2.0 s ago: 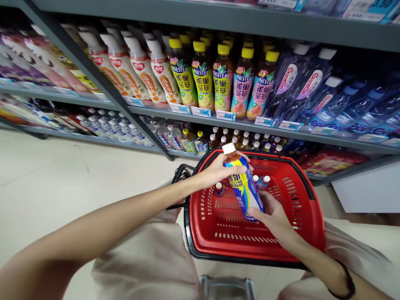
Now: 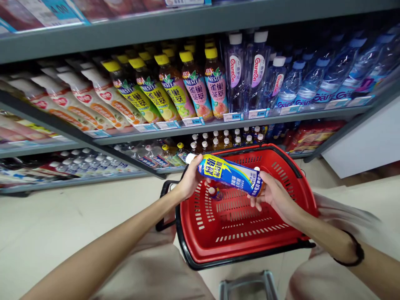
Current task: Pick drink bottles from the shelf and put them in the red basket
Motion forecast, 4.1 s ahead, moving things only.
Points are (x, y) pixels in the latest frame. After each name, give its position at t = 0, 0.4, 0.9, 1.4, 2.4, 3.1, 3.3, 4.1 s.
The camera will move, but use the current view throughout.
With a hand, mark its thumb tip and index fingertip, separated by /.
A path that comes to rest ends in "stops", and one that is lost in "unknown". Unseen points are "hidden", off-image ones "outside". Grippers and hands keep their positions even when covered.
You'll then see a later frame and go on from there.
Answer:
blue and yellow labeled drink bottle with white cap: (226, 173) (220, 176) (224, 179) (221, 179) (222, 186) (228, 193) stops
left hand: (203, 153)/(211, 163) (199, 153)/(205, 166) (199, 156)/(203, 165) (197, 155)/(196, 164) (208, 161)/(196, 173) (226, 187)/(219, 190) (226, 190)/(220, 189) (230, 187)/(224, 183)
right hand: (258, 172)/(250, 181) (249, 184)/(244, 184) (253, 175)/(248, 195) (245, 186)/(245, 196) (241, 185)/(236, 202) (252, 206)/(256, 209) (254, 211)/(253, 212) (250, 209)/(253, 207)

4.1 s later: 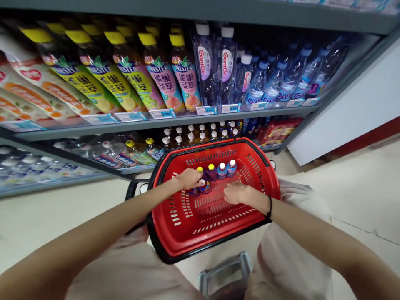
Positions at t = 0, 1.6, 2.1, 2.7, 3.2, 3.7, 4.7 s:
blue and yellow labeled drink bottle with white cap: hidden (265, 137) (222, 163) (195, 169) (186, 166) (189, 163) (189, 163)
left hand: (205, 181)/(200, 177) (170, 154)/(164, 152) (219, 182)/(214, 148) (198, 171)/(195, 156) (172, 145)/(179, 153) (165, 141)/(179, 152) (160, 139)/(163, 158)
right hand: (224, 199)/(228, 197) (268, 130)/(269, 128) (228, 152)/(229, 149) (206, 168)/(194, 181) (200, 187)/(201, 175) (206, 188)/(215, 165) (215, 165)/(205, 181)

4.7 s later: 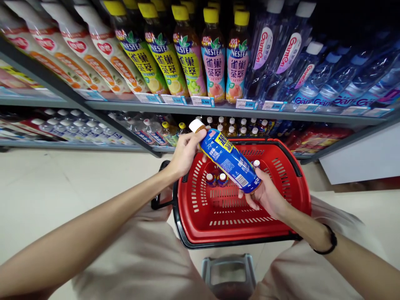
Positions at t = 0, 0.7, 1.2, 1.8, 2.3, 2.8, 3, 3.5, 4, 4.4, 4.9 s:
left hand: (206, 128)/(202, 148) (207, 131)/(204, 143) (208, 131)/(197, 147) (207, 130)/(198, 145) (208, 130)/(207, 140) (209, 129)/(203, 141) (209, 130)/(199, 142) stops
right hand: (254, 166)/(237, 180) (254, 170)/(235, 192) (244, 176)/(238, 183) (242, 178)/(238, 175) (251, 167)/(235, 189) (244, 177)/(241, 181) (246, 176)/(241, 183) (246, 175)/(241, 184) (248, 175)/(240, 186) (246, 173)/(241, 183) (248, 173)/(239, 187)

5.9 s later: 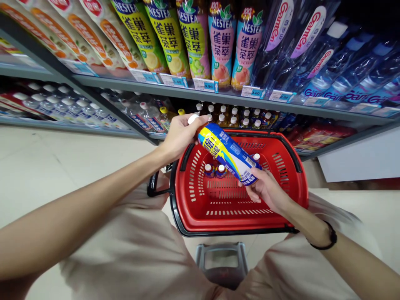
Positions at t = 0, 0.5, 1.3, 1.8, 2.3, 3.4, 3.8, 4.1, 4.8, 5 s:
right hand: (250, 167)/(244, 176) (254, 158)/(241, 170) (253, 161)/(241, 174) (255, 165)/(240, 178) (253, 161)/(239, 170) (255, 160)/(240, 173) (256, 161)/(238, 179) (253, 169)/(243, 176) (251, 169)/(243, 177) (259, 161)/(241, 177)

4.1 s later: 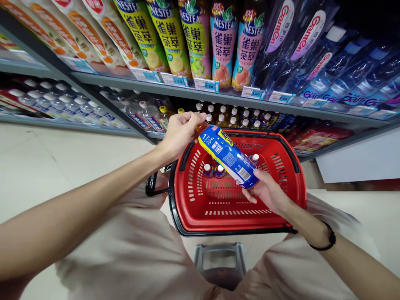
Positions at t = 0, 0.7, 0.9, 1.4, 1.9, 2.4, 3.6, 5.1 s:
blue and yellow labeled drink bottle with white cap: (226, 153) (225, 155) (228, 154) (229, 153) (231, 157) (241, 165) (230, 171) (231, 172)
left hand: (207, 116)/(198, 127) (206, 115)/(196, 127) (207, 115)/(196, 127) (210, 115)/(200, 126) (214, 117)/(201, 128) (232, 135)/(217, 143) (238, 170)/(237, 164) unknown
right hand: (252, 168)/(242, 176) (251, 169)/(242, 177) (259, 161)/(240, 177) (259, 168)/(248, 179) (267, 162)/(250, 180) (279, 166)/(265, 198) (265, 182)/(266, 182) (267, 124)/(270, 124)

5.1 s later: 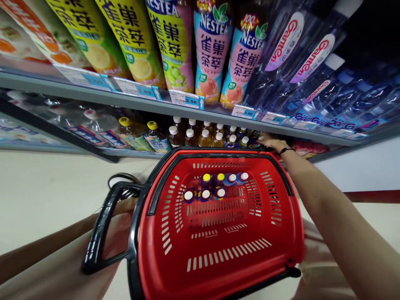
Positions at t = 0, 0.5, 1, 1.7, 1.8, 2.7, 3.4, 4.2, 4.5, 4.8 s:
blue and yellow labeled drink bottle with white cap: hidden (292, 161) outside hidden hidden (227, 210) (221, 209) (227, 207) (221, 199) (225, 203)
right hand: (256, 140)/(259, 140) (296, 158)/(300, 155) outside unknown

